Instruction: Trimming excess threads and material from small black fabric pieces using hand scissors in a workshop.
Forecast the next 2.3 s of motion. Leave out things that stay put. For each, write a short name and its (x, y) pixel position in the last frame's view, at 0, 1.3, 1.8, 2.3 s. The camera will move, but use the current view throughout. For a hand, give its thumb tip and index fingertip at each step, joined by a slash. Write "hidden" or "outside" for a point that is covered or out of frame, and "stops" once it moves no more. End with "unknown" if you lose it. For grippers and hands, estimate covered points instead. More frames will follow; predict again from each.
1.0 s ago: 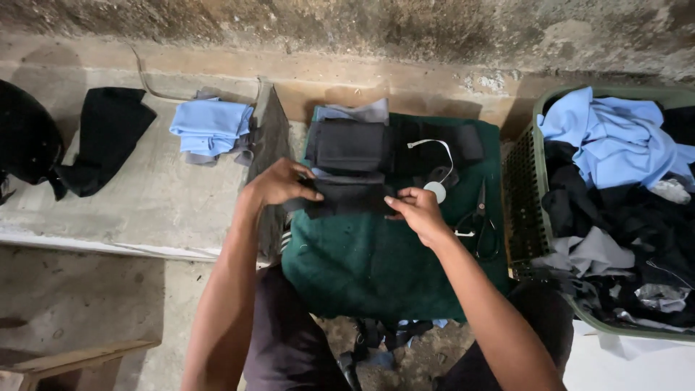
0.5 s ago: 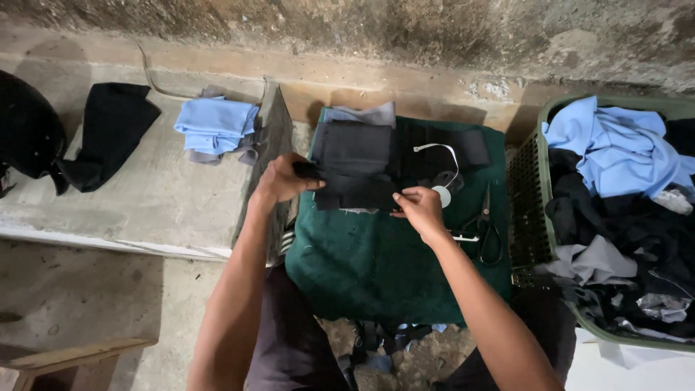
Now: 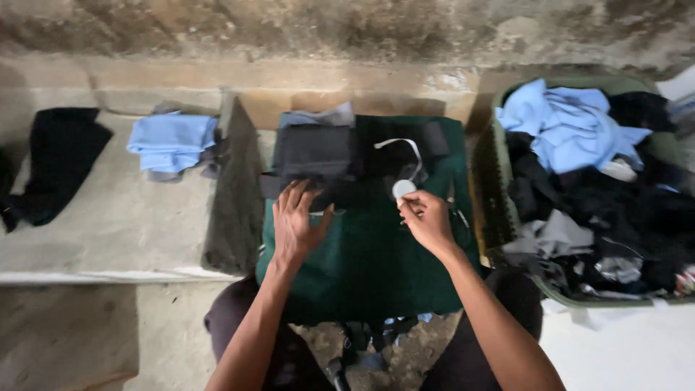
folded black fabric strip: (320, 191) (323, 191) (413, 134) (421, 133)
left hand: (332, 209)/(321, 193) (330, 213)/(368, 219) (394, 128)/(384, 122) (399, 133)/(384, 126)
right hand: (400, 205)/(400, 200) (347, 192)/(352, 191) (460, 138)/(467, 137) (448, 136)/(456, 136)

